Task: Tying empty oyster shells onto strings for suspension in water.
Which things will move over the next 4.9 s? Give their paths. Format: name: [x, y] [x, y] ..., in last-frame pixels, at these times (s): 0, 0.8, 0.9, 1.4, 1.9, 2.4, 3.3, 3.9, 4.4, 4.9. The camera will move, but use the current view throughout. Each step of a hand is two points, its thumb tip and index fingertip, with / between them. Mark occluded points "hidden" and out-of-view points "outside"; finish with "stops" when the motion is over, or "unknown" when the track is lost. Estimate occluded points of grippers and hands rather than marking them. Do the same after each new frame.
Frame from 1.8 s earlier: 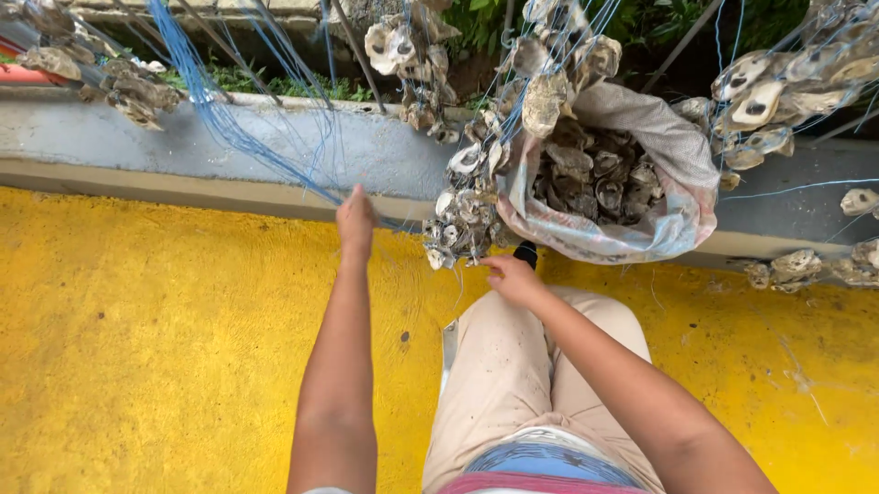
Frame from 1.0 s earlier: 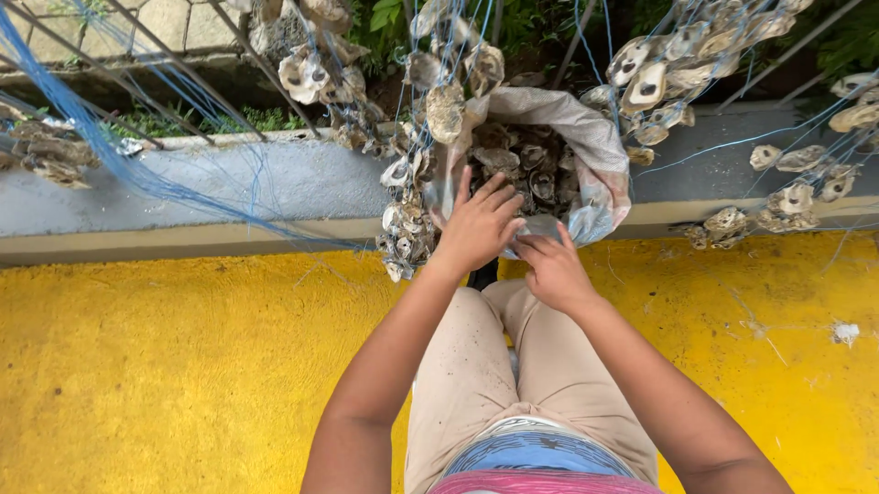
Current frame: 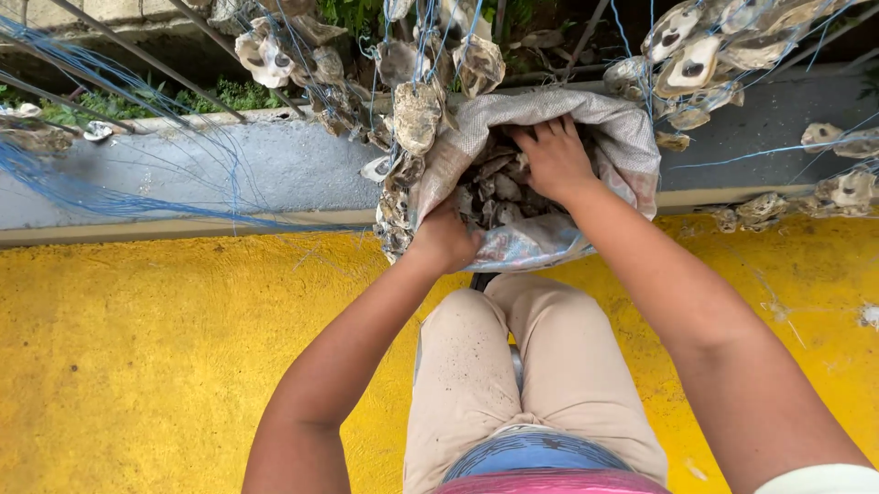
woven sack of oyster shells: [536, 178] [551, 128] [544, 147] [545, 160] [538, 179] [531, 174] [530, 182] [538, 170] [530, 206] [530, 206]
left hand: [483, 233]/[454, 215] [465, 157]/[471, 133] [467, 198]/[474, 175] [488, 253]/[503, 198] [473, 280]/[491, 245] [477, 277]/[494, 242] [478, 274]/[497, 250] [485, 275]/[502, 237] [498, 211]/[505, 197] [474, 231]/[477, 225]
right hand: [526, 178]/[512, 127] [564, 165]/[560, 153] [551, 210]/[544, 199] [517, 203]/[512, 185] [542, 187]/[520, 156] [511, 207]/[512, 198] [557, 170]/[548, 155] [506, 191]/[507, 186] [532, 234]/[514, 221] [584, 181]/[569, 172]

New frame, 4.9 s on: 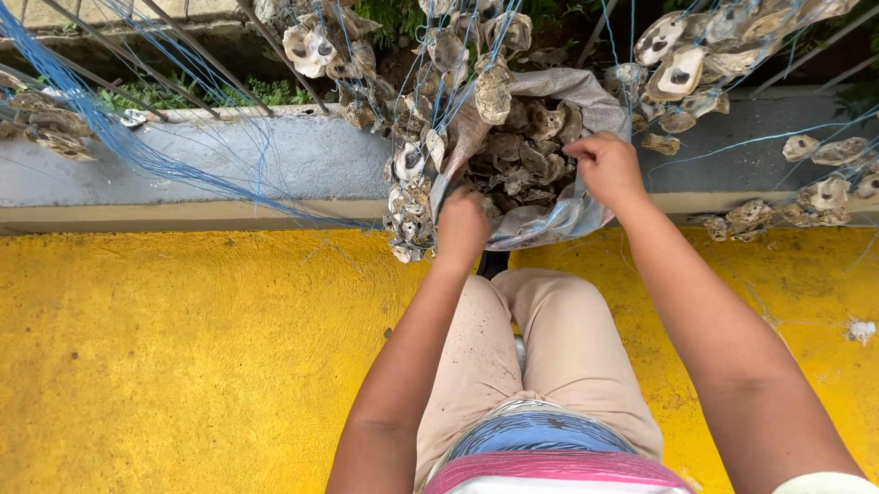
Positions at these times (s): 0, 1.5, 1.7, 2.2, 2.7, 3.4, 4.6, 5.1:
rough grey-brown oyster shell: hidden [481, 182] [472, 178] [586, 213] [442, 162] [468, 240] [522, 254] [520, 253]
single blue string: hidden outside outside [535, 38] [581, 280] [618, 304] [557, 235] [557, 237]
left hand: [480, 204]/[483, 198] [477, 177]/[490, 170] [467, 170]/[481, 160] [567, 202]/[580, 181] [442, 158]/[437, 174] [466, 237]/[465, 248] [516, 257]/[518, 230] [517, 256]/[519, 233]
right hand: [581, 157]/[568, 149] outside outside [532, 185]/[527, 163] [682, 341]/[672, 325] [765, 362]/[737, 347] [574, 239]/[574, 230] [572, 239]/[569, 232]

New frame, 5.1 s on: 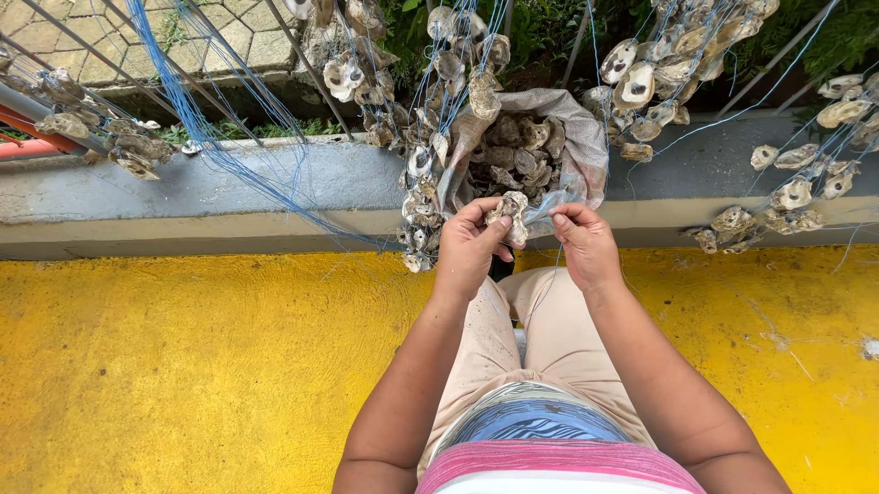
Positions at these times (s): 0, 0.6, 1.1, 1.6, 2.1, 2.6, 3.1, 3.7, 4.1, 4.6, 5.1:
rough grey-brown oyster shell: [511, 217] [525, 227] [528, 244] [456, 213] [494, 205] [523, 227] [561, 238] [548, 97] [557, 45] [564, 5] outside
single blue string: [545, 217] [538, 261] [540, 232] [552, 201] [508, 272] [511, 191] [538, 131] [554, 160] [553, 107] [555, 41] outside
left hand: [508, 218]/[510, 202] [525, 227]/[525, 213] [525, 242]/[523, 233] [451, 203]/[457, 195] [484, 212]/[493, 196] [519, 234]/[532, 216] [558, 254]/[561, 223] [537, 97]/[552, 79] [542, 51]/[562, 19] [549, 7]/outside outside
right hand: [558, 217]/[555, 211] [538, 221]/[532, 214] [581, 236]/[571, 236] [637, 249]/[648, 230] [551, 332]/[537, 336] [546, 258]/[536, 258] [568, 255]/[557, 247] [550, 250]/[542, 226] [557, 162]/[544, 162] [562, 65]/[550, 68] outside

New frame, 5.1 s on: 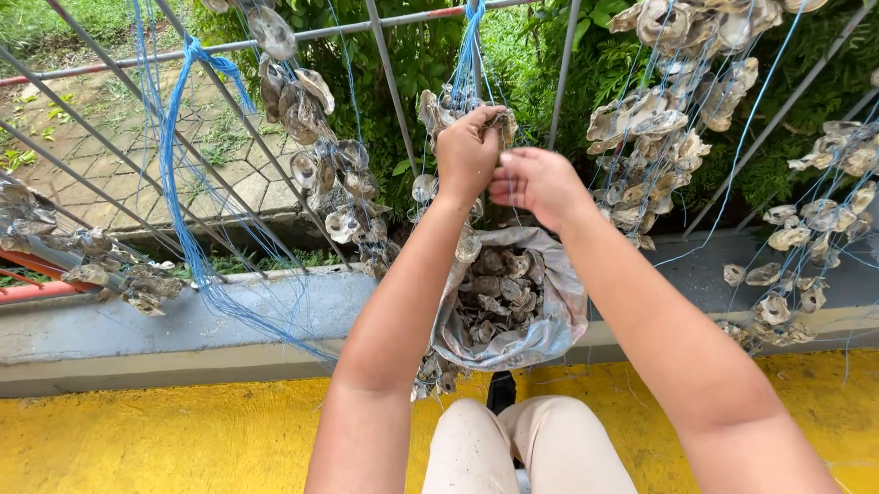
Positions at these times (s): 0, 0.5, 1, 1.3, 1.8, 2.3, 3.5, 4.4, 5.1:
rough grey-brown oyster shell: [504, 126] [484, 94] [486, 92] [491, 91] [488, 97] [489, 100] [490, 91] [492, 101] [486, 104]
single blue string: [500, 148] [492, 132] [490, 54] [486, 67] [482, 69] [479, 63] [480, 68] [517, 127] [516, 215]
left hand: [493, 124]/[498, 107] [477, 87]/[478, 75] [485, 79]/[487, 84] [487, 76]/[490, 84] [480, 85]/[480, 77] [481, 84]/[482, 83] [479, 82]/[479, 67] [484, 88]/[482, 79] [479, 91]/[477, 80]
right hand: [506, 156]/[498, 160] [500, 150]/[499, 149] [494, 39]/[497, 37] [486, 44]/[491, 44] [485, 69]/[476, 57] [499, 59]/[502, 42] [486, 70]/[487, 63] [511, 185]/[498, 190] [545, 458]/[535, 443]

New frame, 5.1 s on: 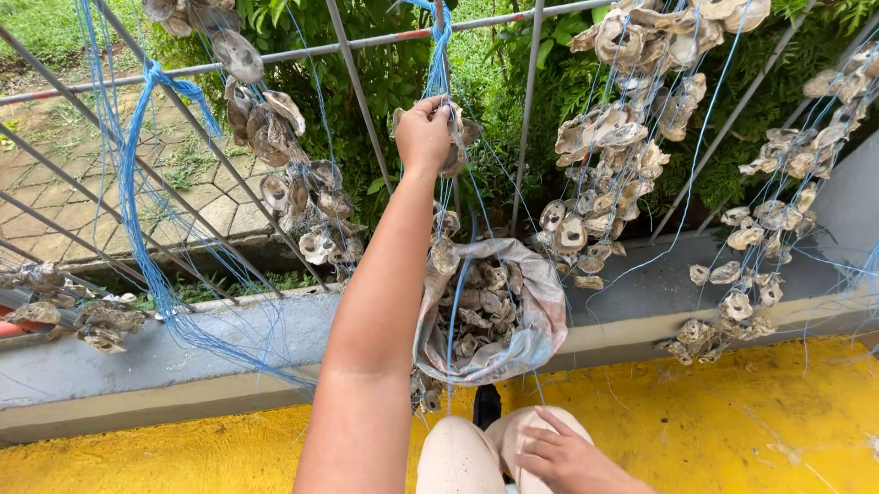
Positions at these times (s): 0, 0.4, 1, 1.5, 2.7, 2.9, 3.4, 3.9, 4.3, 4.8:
single blue string: [488, 226] [523, 159] [460, 143] [465, 157] [479, 343] [507, 349] [614, 384] [612, 408] [596, 324] [597, 331]
left hand: [445, 107]/[442, 96] [453, 109]/[449, 98] [453, 116]/[452, 101] [454, 110]/[456, 109] [464, 326]/[457, 319] [443, 324]/[436, 320] [433, 353]/[440, 342] [458, 349]/[458, 338] [506, 315]/[517, 295] [493, 313]/[484, 287]
right hand: [528, 468]/[518, 454] [553, 276]/[532, 267] [467, 162]/[464, 162] [473, 181]/[474, 182] [502, 358]/[499, 350] [581, 380]/[579, 371] [821, 450]/[810, 448] [669, 308]/[661, 299] [604, 369]/[594, 360] [607, 375]/[598, 368]

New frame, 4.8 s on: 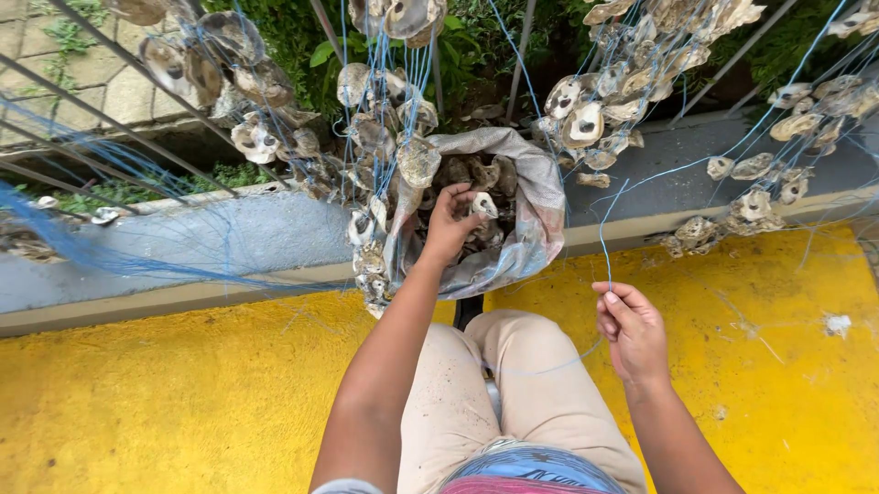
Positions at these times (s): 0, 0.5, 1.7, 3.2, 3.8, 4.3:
round white oyster shell: [483, 206] [487, 261] [430, 292] [462, 306] [349, 260] [502, 343]
single blue string: [604, 247] [516, 268] [511, 278] [430, 326] [550, 302] [455, 264]
left hand: [485, 222]/[475, 192] [490, 288]/[481, 244] [427, 287]/[429, 267] [463, 298]/[462, 286] [356, 262]/[353, 250] [491, 339]/[495, 321]
right hand: [610, 296]/[600, 288] [523, 272]/[513, 269] [532, 300]/[522, 297] [490, 326]/[488, 295] [667, 289]/[652, 294] [511, 338]/[502, 310]

